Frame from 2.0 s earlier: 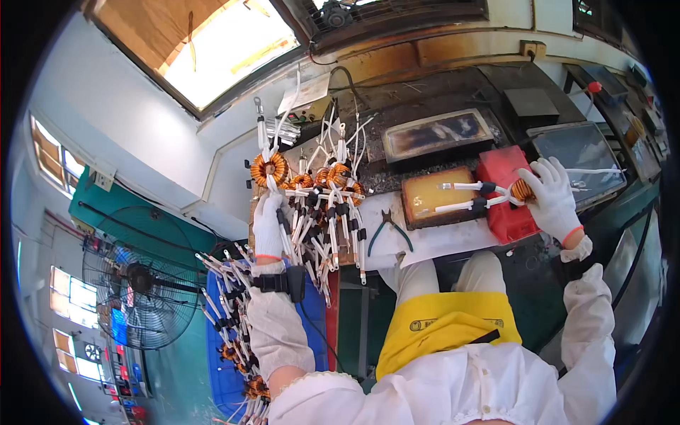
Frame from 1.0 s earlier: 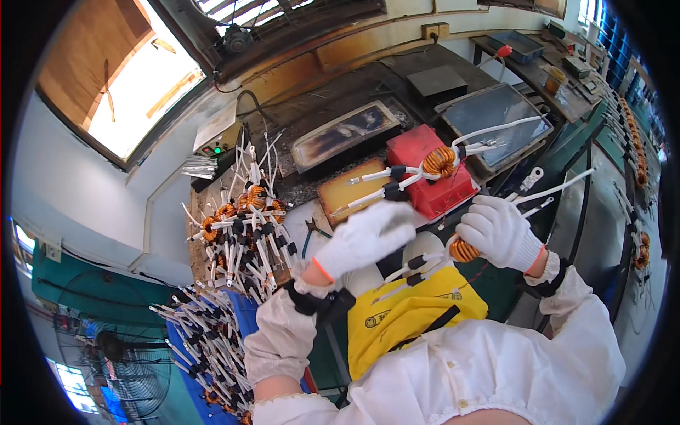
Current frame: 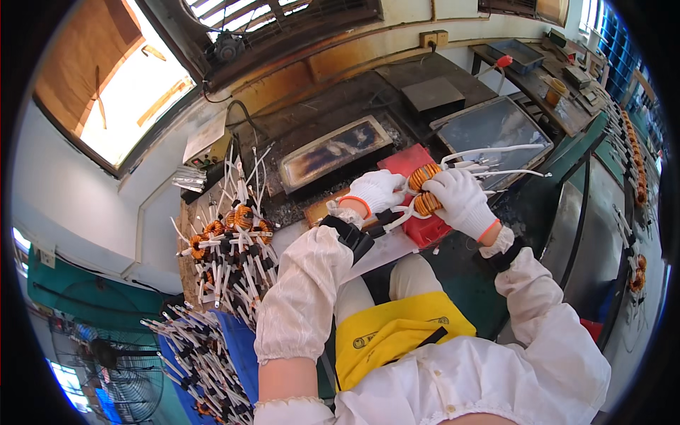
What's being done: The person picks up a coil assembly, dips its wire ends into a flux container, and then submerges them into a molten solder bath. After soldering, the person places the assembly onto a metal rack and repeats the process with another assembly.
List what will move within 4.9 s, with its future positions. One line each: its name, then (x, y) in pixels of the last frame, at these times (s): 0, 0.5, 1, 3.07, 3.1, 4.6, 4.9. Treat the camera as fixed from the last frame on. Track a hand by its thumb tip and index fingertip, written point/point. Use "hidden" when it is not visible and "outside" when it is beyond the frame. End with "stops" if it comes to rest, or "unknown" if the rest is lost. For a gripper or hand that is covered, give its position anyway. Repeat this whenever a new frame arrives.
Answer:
copper coil assembly with white leads: (428, 202) (433, 194) (431, 191) (427, 189) stops
left hand: (402, 197)/(399, 186) (400, 191)/(398, 178) (400, 192)/(397, 181) (364, 199)/(365, 187) (355, 205)/(360, 194) (357, 182)/(370, 189) (341, 178)/(365, 181)
right hand: (437, 204)/(430, 187) (444, 195)/(437, 178) (437, 187)/(426, 154) (427, 194)/(417, 162) stops

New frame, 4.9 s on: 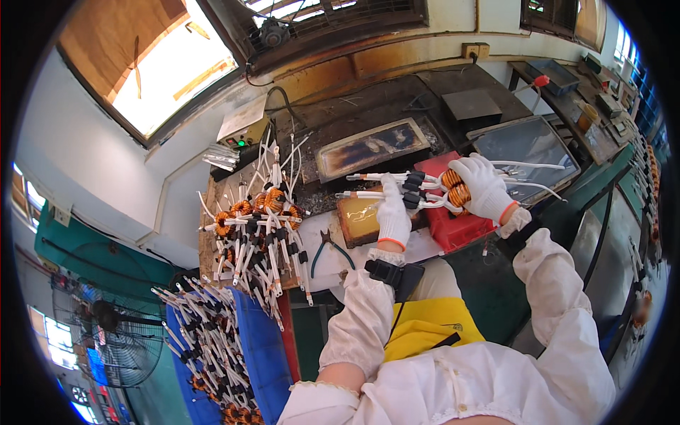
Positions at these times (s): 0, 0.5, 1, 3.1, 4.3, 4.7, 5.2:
left hand: (380, 173)/(402, 179) (449, 230)/(444, 210) (433, 189)/(430, 185) unknown

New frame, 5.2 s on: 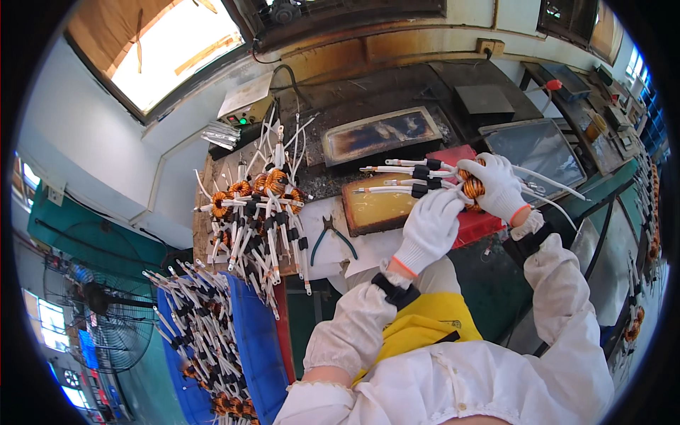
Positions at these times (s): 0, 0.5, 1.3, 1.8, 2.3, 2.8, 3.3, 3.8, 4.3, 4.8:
copper coil assembly with white leads: (471, 169) (468, 151) (454, 141) (451, 142) (448, 142) (446, 140) (446, 141) (443, 135) (438, 128) (435, 128)
copper coil assembly with white leads: (474, 188) (470, 166) (453, 157) (451, 159) (448, 157) (445, 154) (444, 152) (444, 148) (443, 141) (440, 141)
left hand: (453, 220)/(460, 203) (453, 172)/(465, 161) (443, 149)/(464, 141) (442, 150)/(460, 141) unknown
right hand: (476, 192)/(464, 166) (468, 167)/(464, 140) (450, 145)/(455, 130) (449, 146)/(454, 132) (446, 145)/(453, 133) (446, 144)/(450, 131) (445, 141)/(449, 131) (444, 137)/(448, 127) (439, 122)/(442, 117) (437, 121)/(437, 117)

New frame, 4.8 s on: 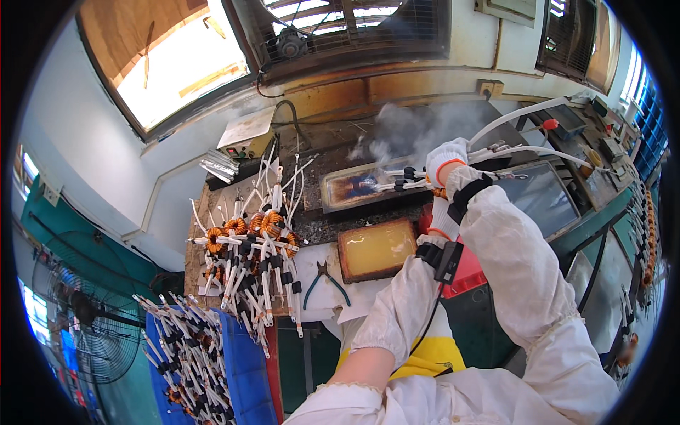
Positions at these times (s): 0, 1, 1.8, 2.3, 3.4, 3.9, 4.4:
copper coil assembly with white leads: (435, 177) (434, 175) (444, 176) (449, 174) (487, 218) (493, 218) (508, 229)
copper coil assembly with white leads: (439, 190) (437, 188) (449, 189) (455, 187) (476, 232) (474, 234) (476, 239)
left hand: (442, 186)/(452, 175) (443, 188)/(454, 178) (456, 186)/(468, 177) (456, 182)/(469, 174) (465, 217)/(482, 218) stops
right hand: (438, 171)/(438, 166) (436, 168)/(437, 164) (448, 169)/(450, 161) (453, 166)/(456, 157) (479, 239)/(496, 209) (498, 230)/(505, 206) (512, 229)/(514, 209)

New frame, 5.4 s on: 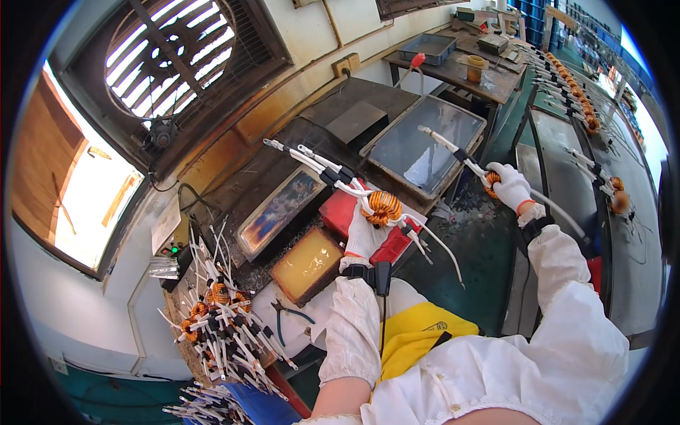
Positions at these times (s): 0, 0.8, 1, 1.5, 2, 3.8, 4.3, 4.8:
copper coil assembly with white leads: (494, 184) (483, 177) (488, 174) (566, 185) (626, 228) (620, 192) (623, 216) (623, 216)
copper coil assembly with white leads: (381, 208) (383, 208) (382, 208) (372, 209) (371, 207) (387, 206) (389, 206) (426, 197)
right hand: (494, 180)/(491, 168) (487, 178)/(481, 171) (492, 174)/(486, 168) (564, 186)/(568, 176) (627, 227)/(632, 221) (622, 202)/(630, 191) (420, 208)/(421, 175) (429, 194)/(418, 184)

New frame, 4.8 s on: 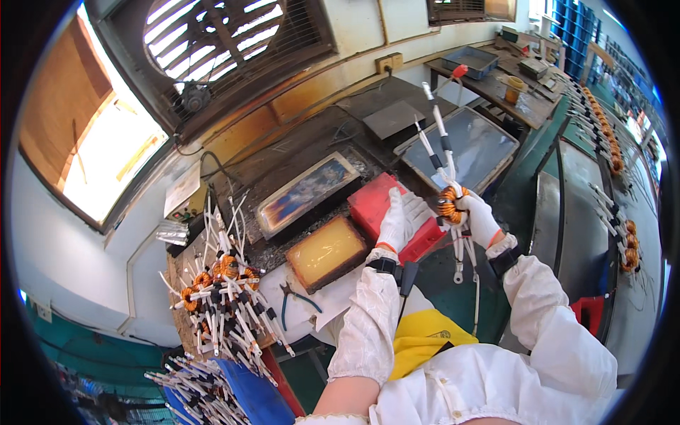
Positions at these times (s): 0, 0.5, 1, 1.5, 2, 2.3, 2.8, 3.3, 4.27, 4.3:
copper coil assembly with white leads: (454, 205) (511, 215) (515, 210) (510, 205) (589, 211) (630, 273) (622, 305) (622, 288) (624, 272) (624, 272)
left hand: (390, 188)/(414, 193) (403, 191)/(414, 193) (405, 196)/(416, 196) (405, 196)/(417, 196) (394, 195)/(407, 193) (395, 192)/(409, 192) (385, 191)/(397, 191) stops
right hand: (458, 202)/(448, 190) (513, 213)/(508, 208) (517, 212)/(520, 197) (513, 210)/(513, 197) (593, 216)/(595, 203) (630, 271)/(638, 260) (625, 307)/(636, 296) (619, 283)/(634, 281) (623, 271)/(634, 269) (623, 271)/(634, 269)

